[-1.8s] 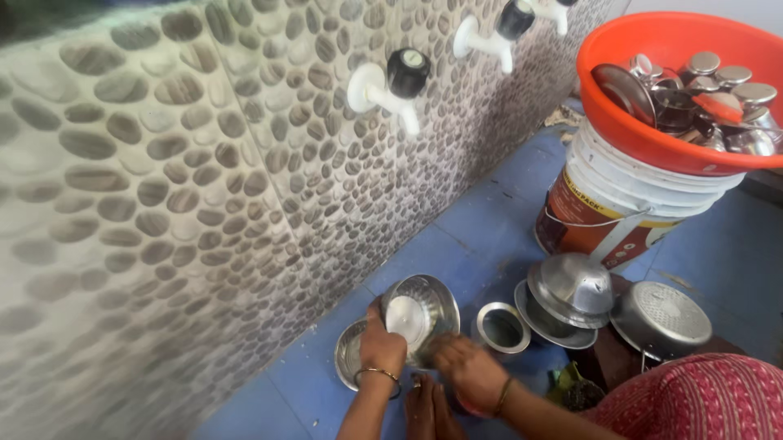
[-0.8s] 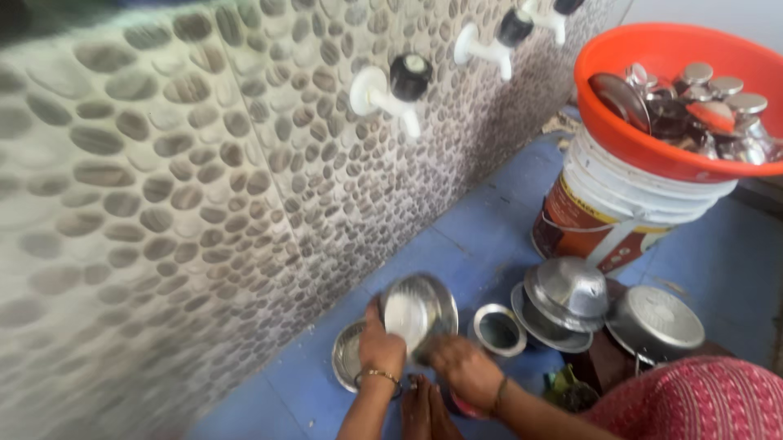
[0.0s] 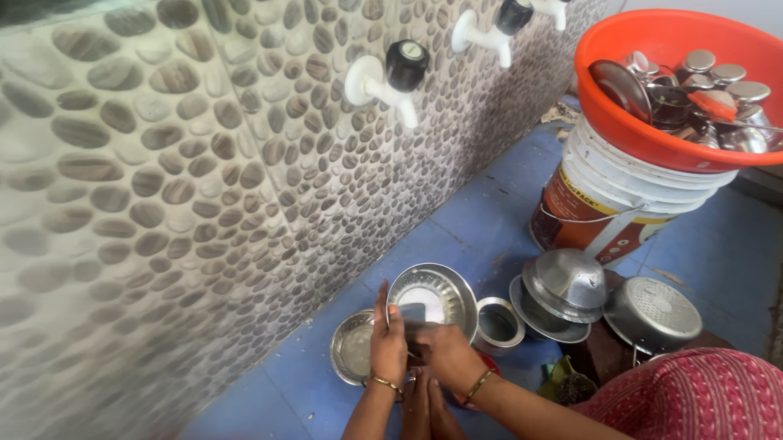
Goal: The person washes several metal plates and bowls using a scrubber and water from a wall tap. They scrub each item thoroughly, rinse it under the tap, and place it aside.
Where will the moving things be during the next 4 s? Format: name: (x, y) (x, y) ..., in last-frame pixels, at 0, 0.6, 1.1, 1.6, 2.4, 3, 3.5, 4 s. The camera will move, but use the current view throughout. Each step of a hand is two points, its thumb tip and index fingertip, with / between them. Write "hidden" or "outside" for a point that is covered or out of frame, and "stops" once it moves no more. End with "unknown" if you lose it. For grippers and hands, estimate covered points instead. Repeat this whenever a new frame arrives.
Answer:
perforated steel bowl: (431, 307) (422, 305) (430, 315) (422, 312) (429, 328) (420, 324) (420, 331) (431, 341)
blue-grey scrub pad: (415, 331) (417, 284) (427, 339) (422, 347) (423, 357) (411, 347) (432, 334) (456, 300)
left hand: (393, 305)/(384, 282) (389, 301)/(383, 275) (400, 311)/(397, 279) (394, 320)/(380, 293) (394, 341)/(389, 299) (388, 335)/(370, 296) (384, 326)/(382, 293) (395, 302)/(402, 326)
right hand: (425, 349)/(420, 342) (434, 306)/(420, 291) (445, 357)/(434, 343) (426, 370)/(424, 357) (435, 386)/(424, 367) (410, 379)/(403, 360) (438, 380)/(427, 344) (430, 298)/(441, 316)

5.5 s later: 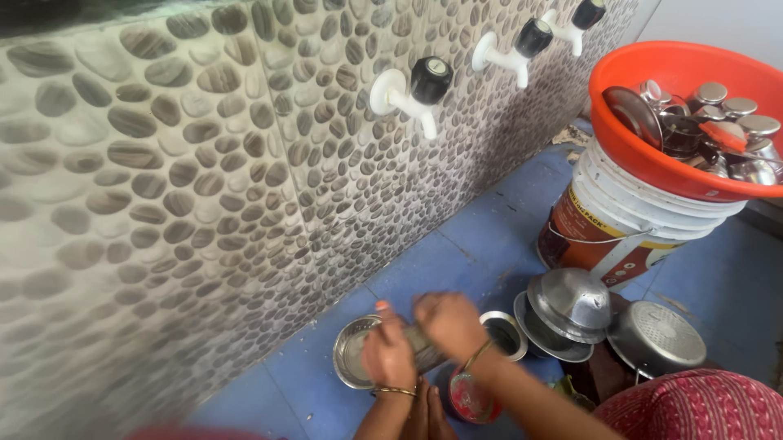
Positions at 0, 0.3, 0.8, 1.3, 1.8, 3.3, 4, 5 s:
perforated steel bowl: (421, 347) (425, 345) (425, 349) (423, 352) (424, 343) (421, 346) (422, 345) (400, 326)
blue-grey scrub pad: hidden hidden hidden (417, 304) (442, 284) (407, 298) hidden hidden
left hand: (380, 304)/(403, 328) (381, 305)/(401, 330) (382, 308)/(404, 340) (382, 307)/(400, 333) (382, 303)/(397, 325) (391, 303)/(400, 331) (388, 304)/(399, 333) (366, 305)/(390, 304)
right hand: (420, 298)/(429, 314) (428, 291)/(436, 308) (422, 300)/(431, 305) (420, 302)/(425, 304) (417, 283)/(428, 289) (409, 295)/(420, 297) (414, 286)/(423, 302) (404, 314)/(404, 292)

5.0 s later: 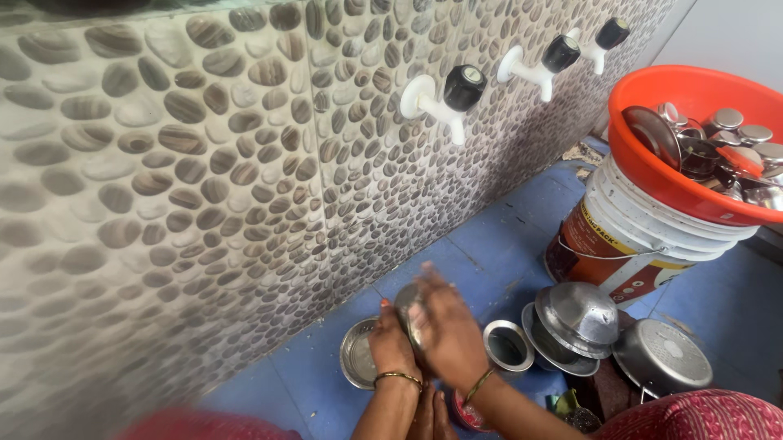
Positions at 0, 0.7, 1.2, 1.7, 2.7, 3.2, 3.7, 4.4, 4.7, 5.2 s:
perforated steel bowl: (414, 324) (407, 314) (431, 335) (437, 335) (449, 335) (445, 338) (447, 353) (442, 363) (448, 368) (440, 367)
blue-grey scrub pad: hidden hidden hidden hidden (493, 282) (476, 300) (458, 318) (457, 322) (451, 325) (465, 322)
left hand: (381, 300)/(404, 302) (375, 301)/(401, 301) (399, 300)/(416, 327) (404, 299)/(424, 317) (416, 288)/(404, 325) (420, 290)/(411, 327) (436, 295)/(426, 328) (429, 301)/(422, 332) (435, 305)/(426, 335) (426, 307)/(415, 338)
right hand: (424, 311)/(424, 290) (422, 303)/(422, 274) (438, 280)/(434, 269) (428, 300)/(425, 280) (491, 279)/(482, 270) (478, 289)/(454, 288) (453, 323)/(448, 323) (453, 336)/(447, 334) stops

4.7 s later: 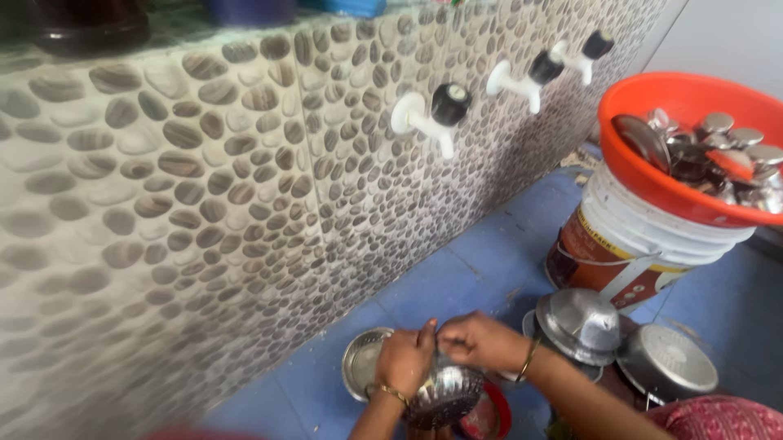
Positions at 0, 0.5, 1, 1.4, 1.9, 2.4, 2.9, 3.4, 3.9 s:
perforated steel bowl: (445, 384) (438, 382) (436, 378) (436, 373) (438, 378) (436, 363) (438, 366) (442, 355) (442, 342)
blue-grey scrub pad: (448, 340) (460, 336) (446, 336) (463, 329) (450, 336) (470, 320) (465, 320) (491, 320) (490, 308)
left hand: (431, 320)/(423, 350) (421, 322)/(412, 354) (422, 320)/(416, 350) (414, 319)/(411, 352) (426, 324)/(419, 352) (413, 314)/(412, 341) (417, 314)/(411, 347) (391, 305)/(395, 333) (379, 299)/(390, 322)
right hand: (449, 348)/(444, 344) (447, 345)/(442, 344) (442, 345)/(441, 342) (447, 338)/(442, 336) (450, 343)/(442, 340) (458, 331)/(448, 329) (461, 327)/(455, 330) (484, 321)/(472, 323) (476, 299)/(467, 300)

